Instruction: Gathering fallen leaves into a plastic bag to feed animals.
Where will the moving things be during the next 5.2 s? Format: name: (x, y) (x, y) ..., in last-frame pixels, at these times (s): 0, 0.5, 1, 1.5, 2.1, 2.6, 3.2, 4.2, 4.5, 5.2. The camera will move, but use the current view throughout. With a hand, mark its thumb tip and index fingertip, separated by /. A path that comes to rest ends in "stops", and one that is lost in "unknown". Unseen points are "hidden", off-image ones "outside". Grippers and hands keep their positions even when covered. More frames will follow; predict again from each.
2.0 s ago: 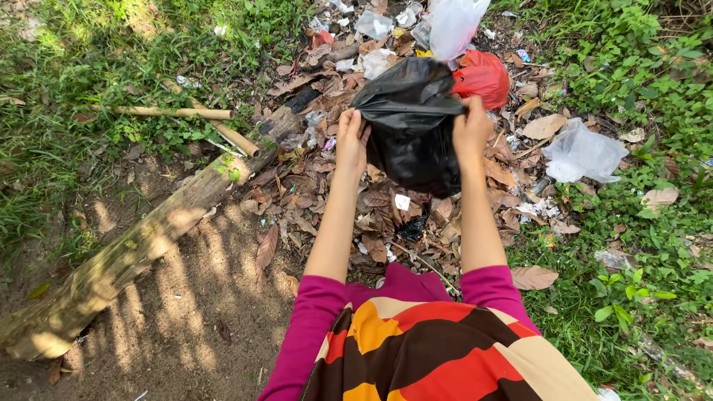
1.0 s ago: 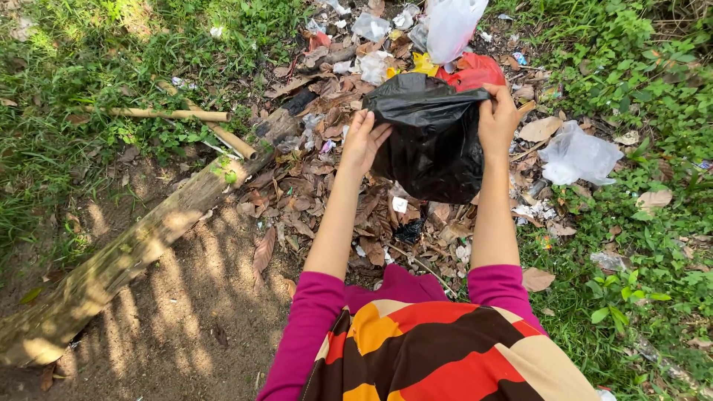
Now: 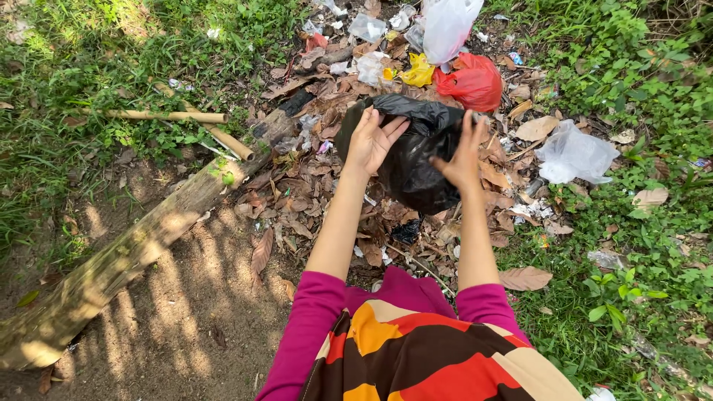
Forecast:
black plastic bag: (414, 148) (410, 141) (421, 133) (429, 125) (424, 121) (419, 120) (415, 133) (399, 155) (399, 153) (308, 214)
left hand: (375, 110)/(383, 105) (337, 117)/(341, 112) (340, 127)/(340, 127) (354, 126)/(354, 125) (351, 124)/(352, 123) (344, 132)/(345, 133) (340, 139)/(342, 138) (326, 144)/(328, 143) (329, 149)/(331, 150) (236, 245)/(242, 245)
right hand: (430, 159)/(473, 108) (480, 143)/(478, 134) (509, 109)/(506, 90) (509, 104)/(504, 86) (511, 108)/(513, 75) (505, 108)/(505, 74) (505, 120)/(520, 84) (482, 132)/(480, 124) (481, 118)/(481, 110) (364, 163)/(359, 159)

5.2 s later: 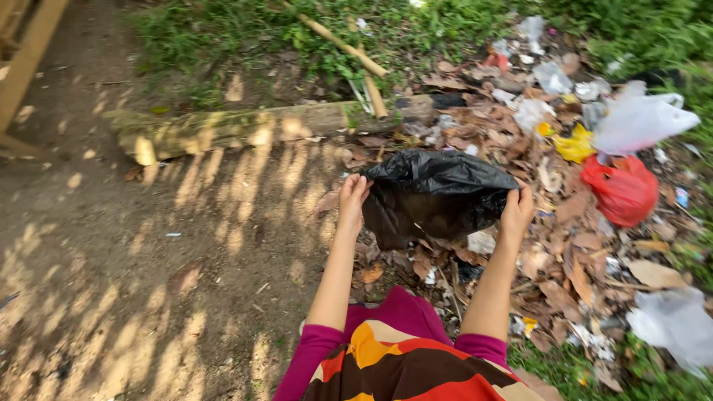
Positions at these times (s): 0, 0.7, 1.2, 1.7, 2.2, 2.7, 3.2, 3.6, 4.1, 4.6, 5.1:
black plastic bag: (435, 194) (253, 219) (140, 235) (74, 198) (7, 217) outside outside outside outside outside outside
left hand: (363, 176)/(365, 180) (188, 240)/(189, 244) (75, 297)/(77, 297) (8, 256)/(13, 259) outside outside outside outside outside outside outside
right hand: (514, 186)/(511, 180) (302, 176)/(298, 167) (185, 175)/(178, 168) (107, 120)/(102, 115) (30, 165)/(22, 154) outside outside outside outside outside outside

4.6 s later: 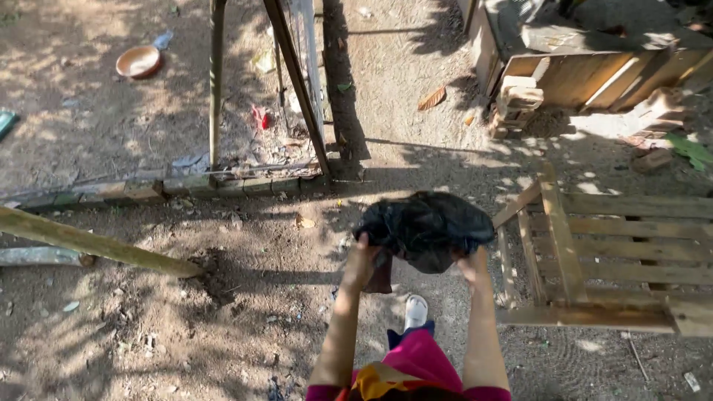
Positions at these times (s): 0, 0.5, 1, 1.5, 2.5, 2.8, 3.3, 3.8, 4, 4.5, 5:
black plastic bag: (424, 232) (449, 150) (438, 72) (436, 38) outside outside outside outside outside outside outside
left hand: (366, 232)/(385, 236) (403, 157)/(394, 147) (386, 78)/(382, 79) (392, 47)/(393, 47) outside outside outside outside outside outside outside
right hand: (458, 259)/(463, 234) (502, 155)/(502, 155) (484, 77)/(487, 72) (479, 46)/(482, 41) outside outside outside outside outside outside outside

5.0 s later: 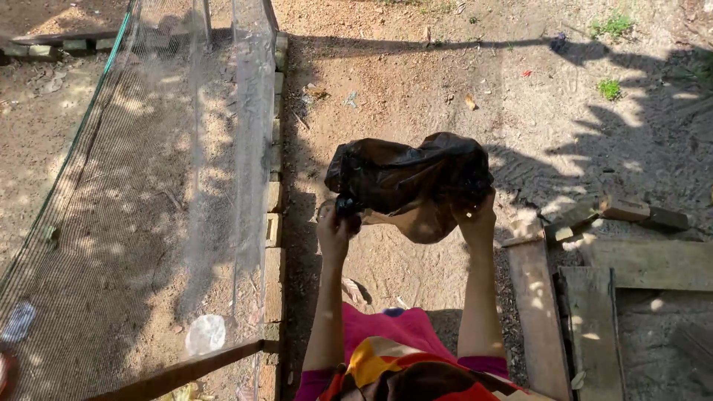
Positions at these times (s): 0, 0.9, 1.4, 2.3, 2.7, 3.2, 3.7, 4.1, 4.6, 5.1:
black plastic bag: (410, 183) (372, 67) outside outside outside outside outside outside outside outside
left hand: (344, 215)/(344, 209) (310, 79)/(310, 78) (323, 4)/(326, 10) outside outside outside outside outside outside outside
right hand: (451, 204)/(478, 179) (421, 76)/(423, 72) outside/(424, 1) outside outside outside outside outside outside outside

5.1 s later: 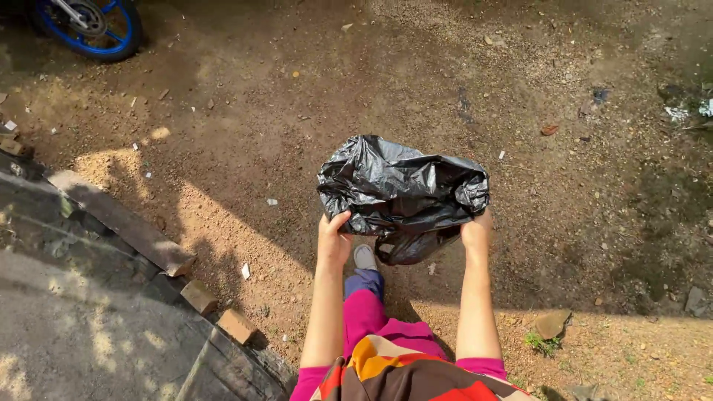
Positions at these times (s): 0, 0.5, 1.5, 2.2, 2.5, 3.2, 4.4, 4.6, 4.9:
black plastic bag: (403, 195) (405, 79) outside outside outside outside outside outside outside
left hand: (346, 212)/(344, 201) (351, 86)/(318, 57) outside outside outside outside outside outside outside
right hand: (457, 203)/(467, 194) (464, 100)/(470, 101) outside outside outside outside outside outside outside

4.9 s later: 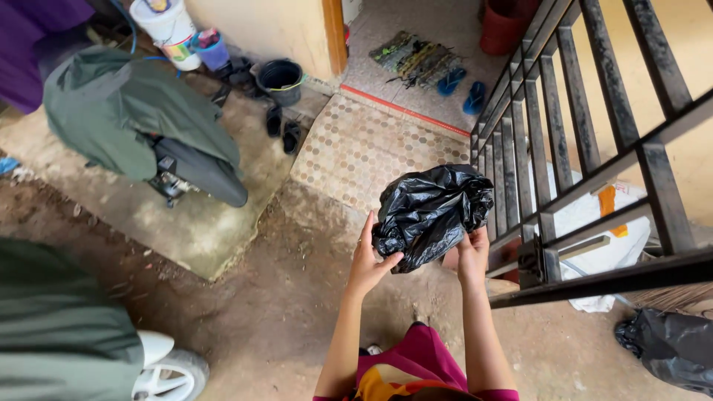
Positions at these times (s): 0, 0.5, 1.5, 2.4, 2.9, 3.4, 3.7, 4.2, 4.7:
black plastic bag: (432, 215) (451, 111) outside outside outside outside outside outside hidden
left hand: (402, 255)/(370, 212) (420, 147)/(399, 110) (455, 27)/outside outside (576, 1)/outside outside outside (508, 103)/(550, 94) (503, 217)/(542, 226)
right hand: (460, 228)/(465, 214) (472, 132)/(480, 120) (506, 36)/(527, 28) outside outside outside (546, 24)/(582, 23) (451, 127)/(463, 152) (430, 225)/(428, 265)

